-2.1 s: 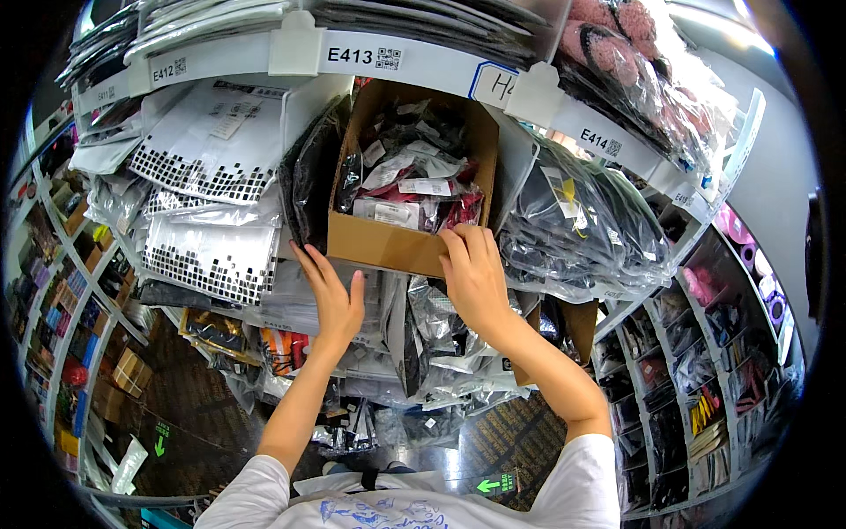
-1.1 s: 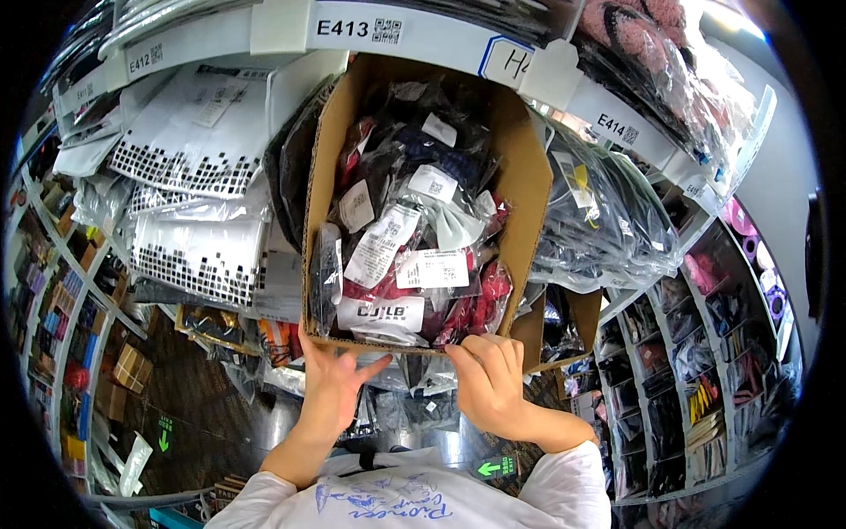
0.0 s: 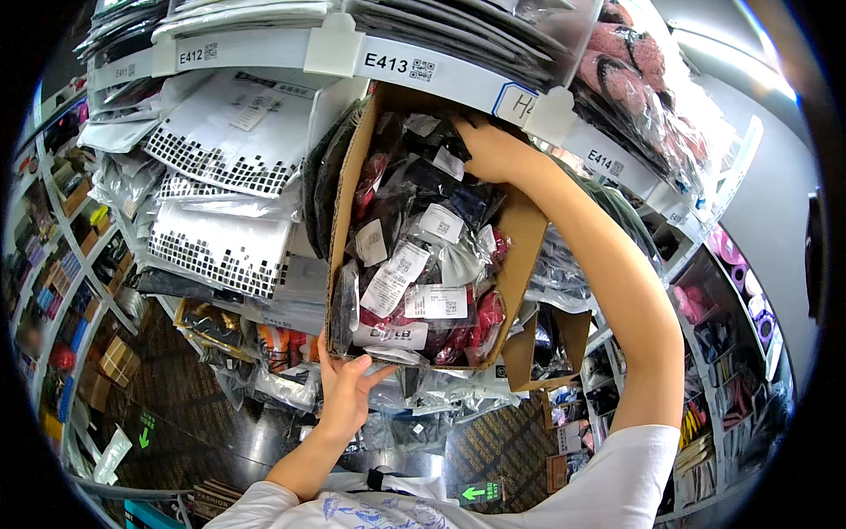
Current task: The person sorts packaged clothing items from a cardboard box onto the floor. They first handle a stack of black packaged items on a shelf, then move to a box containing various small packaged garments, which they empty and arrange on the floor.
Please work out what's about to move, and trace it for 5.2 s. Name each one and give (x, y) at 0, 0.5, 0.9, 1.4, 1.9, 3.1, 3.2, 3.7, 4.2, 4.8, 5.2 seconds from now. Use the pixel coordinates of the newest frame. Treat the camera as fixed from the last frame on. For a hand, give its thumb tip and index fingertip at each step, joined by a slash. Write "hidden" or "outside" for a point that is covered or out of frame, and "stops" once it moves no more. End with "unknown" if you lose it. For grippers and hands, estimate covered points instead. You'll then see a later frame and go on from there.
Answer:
bunch of black and navy bagged bow ties: (456, 175) (469, 178) (460, 181) (447, 178) (435, 175) hidden hidden (461, 170) stops
bagged brown bow tie with white label: (371, 242) (371, 242) (371, 242) (371, 242) (371, 242) (371, 242) (371, 242) (371, 242) (371, 242) (405, 191) (381, 202)
right hand: (471, 171)/(460, 117) (480, 175)/(480, 149) (497, 159)/(480, 138) (514, 168)/(485, 126) (452, 209)/(445, 145) (422, 200)/(411, 195) (440, 181)/(434, 175) (458, 222)/(434, 209) (414, 221)/(370, 210) (443, 211)/(450, 206) (397, 193)/(415, 203)

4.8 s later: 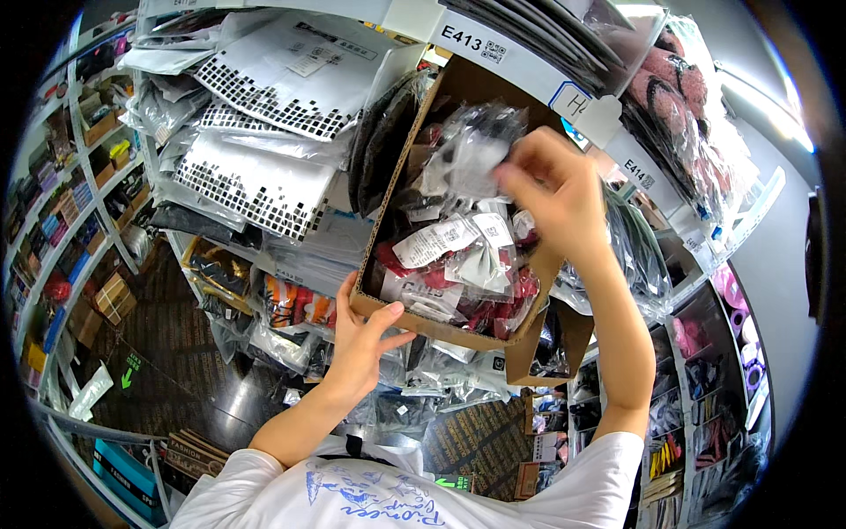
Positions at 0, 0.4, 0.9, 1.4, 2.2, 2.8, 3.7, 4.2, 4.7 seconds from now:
open cardboard box: (465, 209) (471, 209) (473, 209) (470, 209) (471, 209) (469, 208) (483, 217) (481, 217) (479, 242)
bagged brown bow tie with white label: (469, 152) (435, 163) (422, 255) stops
bagged red bow tie with long white label: (431, 246) (431, 246) (431, 246) (448, 258) (526, 182) (519, 222) (501, 298) stops
left hand: (399, 308)/(363, 275) (399, 306)/(363, 275) (396, 308)/(364, 275) (394, 310)/(365, 276) (393, 311)/(364, 277) (390, 312)/(364, 278) (385, 260)/(364, 195) (377, 211)/(375, 174) (358, 289)/(351, 251)
right hand: (498, 180)/(505, 176) (449, 159)/(462, 174) (476, 295)/(460, 241) (475, 256)/(466, 239) (535, 189)/(549, 159) (479, 244)/(472, 203) (561, 246)/(575, 211) (557, 255)/(578, 220) (542, 322)/(570, 283)

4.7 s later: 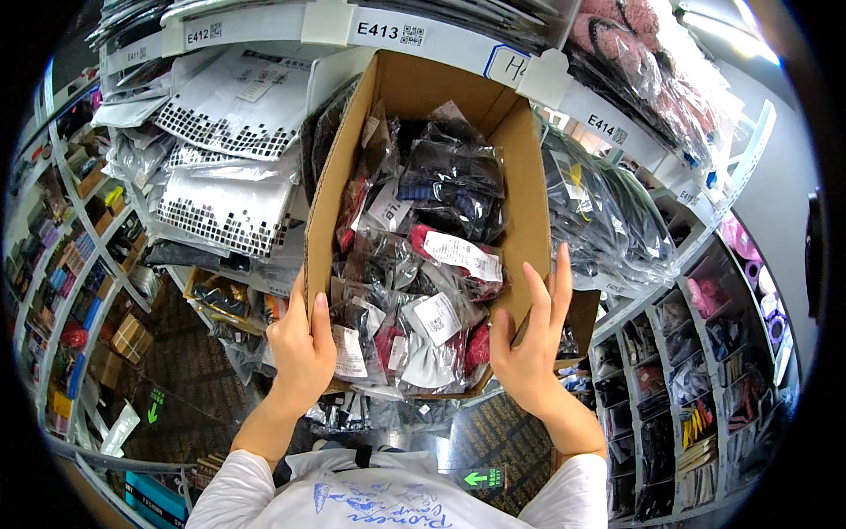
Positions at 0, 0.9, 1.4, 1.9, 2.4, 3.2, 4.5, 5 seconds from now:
bunch of black and navy bagged bow ties: (452, 185) (441, 158) (469, 103) (439, 175) (446, 200) (494, 154) (430, 171) (445, 184)
bagged red bow tie with long white label: (457, 257) (457, 257) (457, 257) (457, 257) (457, 257) (457, 257) (457, 257) (489, 183)
left hand: (317, 296)/(305, 261) (316, 332)/(302, 301) (315, 334)/(304, 306) (319, 331)/(304, 296) (317, 327)/(303, 291) (315, 324)/(303, 286) (314, 302)/(303, 256) (310, 290)/(301, 250)
right hand: (514, 305)/(534, 259) (468, 187)/(459, 139) (484, 131)/(493, 90) (447, 201)/(474, 132) (445, 151)/(479, 128) (475, 130)/(501, 85) (451, 185)/(443, 160) (510, 210)/(505, 186)

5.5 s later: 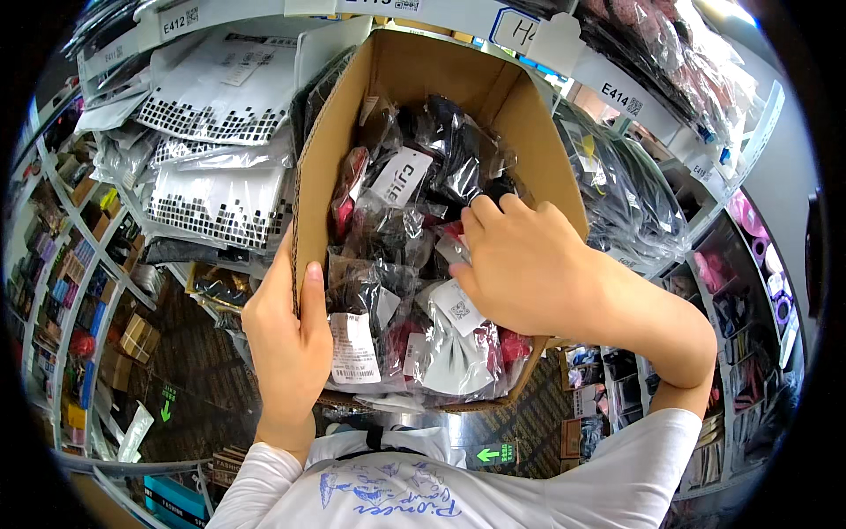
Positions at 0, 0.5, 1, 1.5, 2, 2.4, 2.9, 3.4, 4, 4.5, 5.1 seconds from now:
open cardboard box: (434, 222) (429, 221) (423, 222) (434, 240) (498, 374) (580, 425) (650, 462) (612, 467) (533, 460) (518, 459) (517, 462)
bagged red bow tie with long white label: (456, 242) outside outside outside outside outside outside outside outside outside (486, 472)
left hand: (308, 265)/(296, 221) (314, 284)/(301, 240) (313, 305)/(302, 269) (302, 349)/(303, 330) (266, 429)/(239, 411) (398, 493)/(379, 488) (591, 455)/(616, 431) (574, 447)/(586, 438) (509, 440)/(513, 438) (496, 442)/(498, 441) (491, 446)/(497, 441)
right hand: (477, 272)/(488, 231) (513, 173)/(510, 153) (553, 222)/(577, 184) (555, 285)/(555, 228) (601, 410)/(624, 339) (658, 488)/(686, 467) (654, 515)/(667, 497) (612, 506)/(617, 499) (528, 482)/(536, 482) (517, 478)/(527, 477) (491, 465)/(504, 474)

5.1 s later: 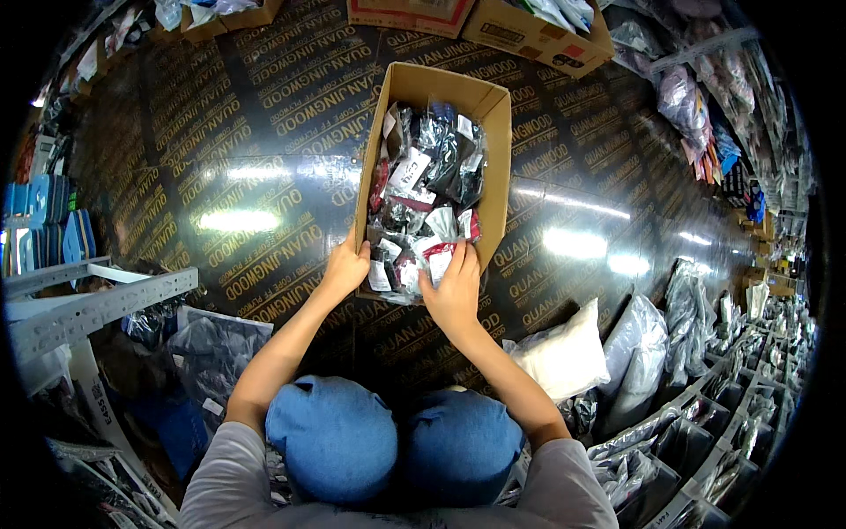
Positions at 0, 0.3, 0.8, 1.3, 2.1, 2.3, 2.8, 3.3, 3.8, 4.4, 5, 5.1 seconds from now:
bunch of black and navy bagged bow ties: (449, 148) (449, 148) (449, 148) (449, 148) (449, 148) (449, 148) (449, 148) (453, 138) (445, 139) (505, 151) (572, 242) (560, 238)
bunch of silver, red and brown bagged bow ties: (418, 246) (418, 246) (421, 240) (424, 226) (244, 180) (282, 205) (272, 238) stops
black and maroon bow ties with loose straps: hidden hidden hidden hidden (339, 168) (352, 171) (338, 184) (369, 172) (291, 165) (271, 209) (232, 205) (246, 198)
left hand: (365, 245)/(356, 217) (362, 246)/(350, 218) (411, 249)/(366, 210) (420, 244)/(393, 212) (235, 196)/(236, 177) (271, 209)/(264, 196) (282, 240)/(253, 214) (370, 206)/(354, 146) (245, 176)/(260, 163) (219, 187)/(247, 181) (125, 201)/(152, 163) (200, 172)/(218, 146)
right hand: (424, 271)/(465, 237) (416, 261)/(470, 228) (411, 257)/(462, 232) (413, 259)/(444, 231) (239, 221)/(267, 178) (271, 228)/(307, 189) (413, 210)/(407, 186) (439, 155)/(487, 148) (429, 156)/(473, 131) (516, 156)/(522, 141) (576, 247)/(593, 240) (555, 249)/(585, 237)

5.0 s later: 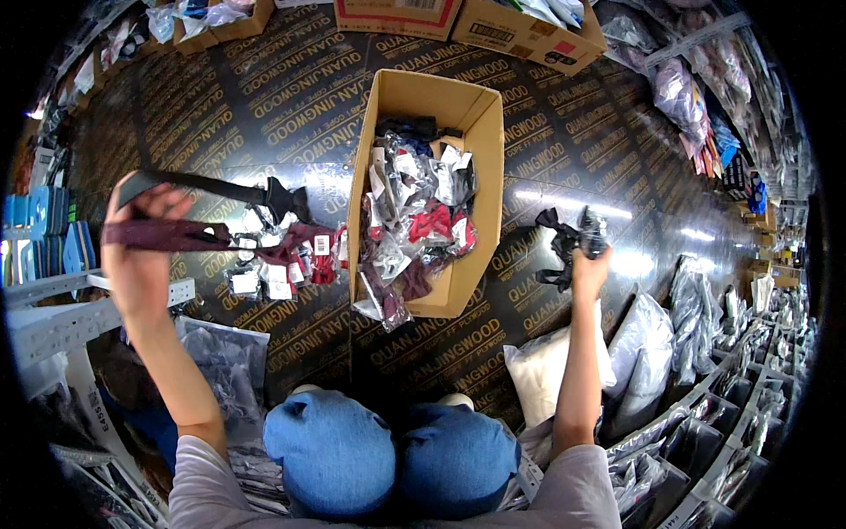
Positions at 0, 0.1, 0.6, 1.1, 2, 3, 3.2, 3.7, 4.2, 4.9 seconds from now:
bunch of black and navy bagged bow ties: (574, 245) (561, 242) (534, 247) stops
black and maroon bow ties with loose straps: (218, 214) (234, 207) (296, 198) stops
handful of dark bagged bow ties: (397, 185) (397, 185) (397, 185) (397, 169) (274, 245) (282, 247) stops
bagged dark bow tie with white label: (452, 175) (452, 175) (452, 175) (445, 171) (549, 251) (538, 247) stops
bagged bright red bow tie: (431, 224) (431, 224) (431, 224) (431, 224) (431, 224) (536, 274) (523, 295) stops
bagged maroon bow tie: (383, 299) (383, 299) (383, 299) (383, 299) (383, 299) (419, 289) (382, 324) (324, 316) (313, 304) (313, 304)
bagged red bow tie with square label: hidden hidden hidden hidden (392, 179) (392, 179) (392, 179) (400, 170) (560, 244) (554, 259)
left hand: (116, 212)/(141, 174) (189, 182)/(207, 157) (395, 213)/(376, 176) (407, 196)/(391, 153) (283, 259)/(262, 214) (394, 300)/(411, 286) (353, 327)/(368, 313) (307, 322)/(314, 305) (381, 295)/(391, 276) (405, 271)/(391, 253)
right hand: (578, 250)/(594, 242) (556, 253)/(586, 239) (449, 202)/(475, 175) (430, 194)/(444, 186) (561, 248)/(568, 245) (528, 284)/(546, 265) (544, 259)/(565, 238) (401, 188)/(411, 157) (559, 251)/(581, 233) (464, 194)/(469, 173)

